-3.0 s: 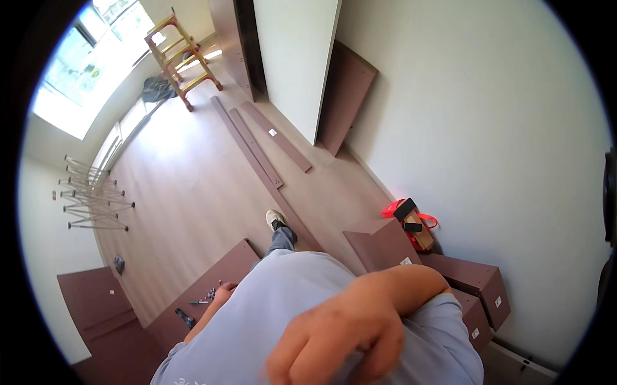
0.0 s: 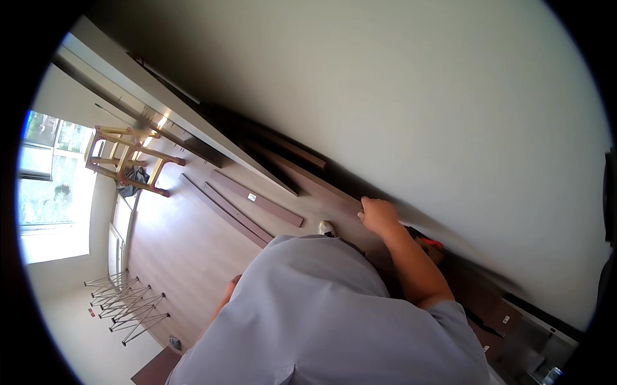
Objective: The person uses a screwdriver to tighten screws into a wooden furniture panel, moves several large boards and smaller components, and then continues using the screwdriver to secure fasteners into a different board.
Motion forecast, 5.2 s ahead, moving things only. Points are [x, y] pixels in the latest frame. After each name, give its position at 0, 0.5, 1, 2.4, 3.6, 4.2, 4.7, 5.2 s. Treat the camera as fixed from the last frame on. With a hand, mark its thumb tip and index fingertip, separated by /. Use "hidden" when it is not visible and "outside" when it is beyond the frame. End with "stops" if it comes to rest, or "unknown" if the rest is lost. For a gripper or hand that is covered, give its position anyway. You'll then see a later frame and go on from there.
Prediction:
brown rectangular wooden panel: [313, 188] [324, 202] [334, 221] [345, 220] [315, 222] stops
second brown rectangular wooden panel: [281, 146] [281, 146] [281, 146] [281, 146] [274, 162] [293, 172] [319, 199] [339, 212]
right hand: [362, 214]/[367, 209] [373, 235]/[379, 231] [379, 262]/[377, 257] [379, 253]/[377, 245] [308, 185]/[315, 175] [329, 192]/[332, 185] [374, 235]/[377, 224] [408, 262]/[411, 249]

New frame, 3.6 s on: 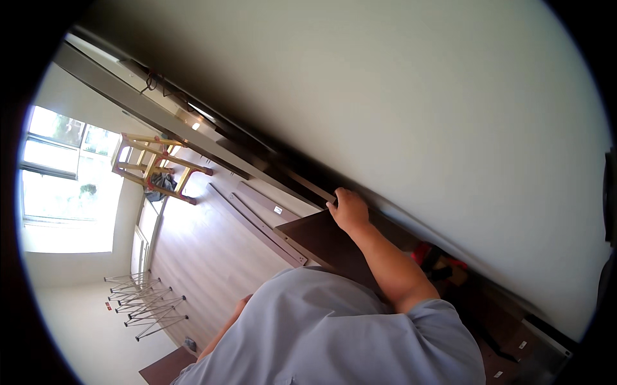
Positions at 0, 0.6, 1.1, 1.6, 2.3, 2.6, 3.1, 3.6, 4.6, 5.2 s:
brown rectangular wooden panel: [328, 242] [328, 242] [328, 242] [328, 242] [344, 279] [341, 272] [366, 232] [373, 227] [385, 214] [355, 201]
second brown rectangular wooden panel: [295, 179] [315, 190] [339, 218] [359, 232] [356, 252] [351, 248] [370, 226] [377, 218] [394, 204] [225, 235]
left hand: [258, 300]/[258, 295] [258, 304]/[258, 300] [260, 293]/[260, 288] [260, 284]/[260, 279] [263, 275]/[262, 269] [267, 263]/[268, 256] [256, 289]/[259, 288] [270, 283]/[271, 279] [267, 287]/[268, 283] [280, 308]/[279, 303]
right hand: [330, 203]/[338, 193] [351, 211]/[354, 204] [395, 257]/[398, 246] [428, 285]/[432, 272] [401, 326]/[407, 305] [402, 310]/[402, 293] [422, 279]/[432, 261] [421, 275]/[430, 253] [424, 267]/[438, 242] [280, 316]/[264, 314]

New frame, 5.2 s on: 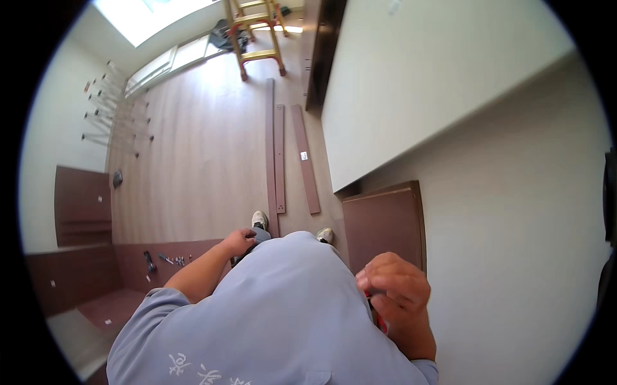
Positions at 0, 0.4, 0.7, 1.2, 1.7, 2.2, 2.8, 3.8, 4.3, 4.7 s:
left hand: [253, 241]/[252, 235] [225, 274]/[225, 270] [210, 287]/[211, 286] [196, 273]/[198, 272] [186, 264]/[189, 266] [194, 245]/[198, 249] [206, 271]/[211, 274] [248, 249]/[249, 248] [231, 263]/[234, 263] [196, 247]/[202, 249]
right hand: [376, 294]/[371, 285] [108, 315]/[78, 335] unknown

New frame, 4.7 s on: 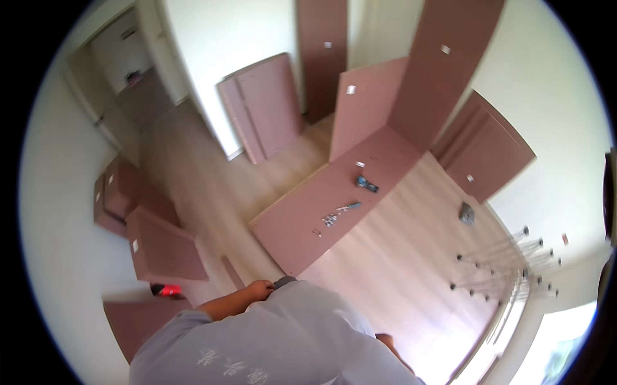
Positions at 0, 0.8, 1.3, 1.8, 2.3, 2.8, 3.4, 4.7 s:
left hand: [273, 293]/[271, 291] [286, 274]/[288, 271] [320, 278]/[326, 284] [309, 250]/[308, 261] [238, 321]/[231, 322] [284, 290]/[282, 290] [258, 316]/[258, 314] [268, 304]/[266, 304]
right hand: [371, 345]/[372, 342] [368, 317]/[367, 315] [368, 323]/[367, 321] [372, 327]/[371, 323] [379, 305]/[378, 305] [385, 316]/[384, 315] [374, 332]/[374, 331] [373, 317]/[372, 316]

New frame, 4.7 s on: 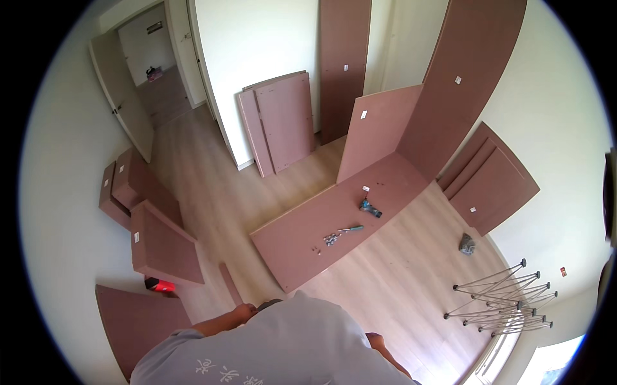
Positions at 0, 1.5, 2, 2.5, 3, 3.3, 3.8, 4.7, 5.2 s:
narrow brown channel-shaped board assembly: [285, 122] [285, 122] [285, 122] [285, 122] [285, 122] [285, 122] [281, 126] [282, 148] [328, 146]
wide brown board with drilled edges: [257, 133] [257, 133] [257, 133] [257, 133] [257, 133] [257, 133] [257, 133] [257, 133] [280, 126]
left hand: [258, 312]/[257, 312] [198, 257]/[199, 260] unknown
right hand: [361, 339]/[360, 337] [283, 222]/[286, 225] [304, 242]/[305, 243] [286, 189]/[287, 192] [304, 162]/[304, 164] [291, 191]/[292, 196] [309, 148]/[309, 151] [286, 109]/[287, 111] [325, 108]/[328, 112]

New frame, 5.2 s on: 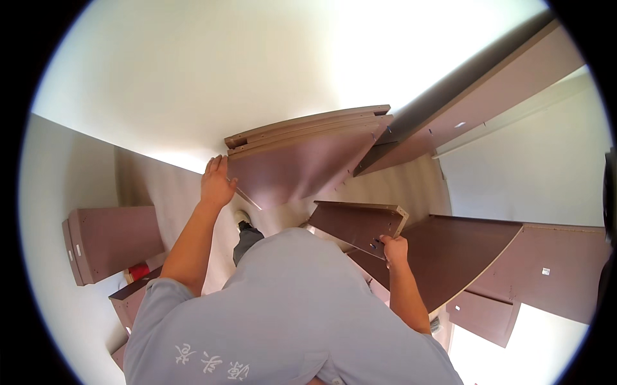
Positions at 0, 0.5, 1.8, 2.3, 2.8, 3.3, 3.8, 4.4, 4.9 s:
narrow brown channel-shaped board assembly: [359, 225] [372, 225] [361, 201] [357, 199] [360, 197] [360, 199] [358, 195] [371, 202] [362, 203]
wide brown board with drilled edges: [298, 168] [301, 174] [313, 190] [312, 193] [319, 191] [325, 195] [320, 194] [328, 195] [323, 197]
left hand: [231, 178]/[224, 156] [227, 185]/[227, 174] [237, 217]/[235, 209] [238, 224]/[237, 213] [276, 214]/[279, 203] [274, 218]/[278, 207] [272, 215]/[277, 204] stops
right hand: [381, 235]/[383, 240] [392, 239]/[391, 243] [374, 203]/[373, 207] [368, 197]/[365, 203] [380, 193]/[376, 194] [379, 194]/[375, 195] [375, 190]/[370, 191] stops

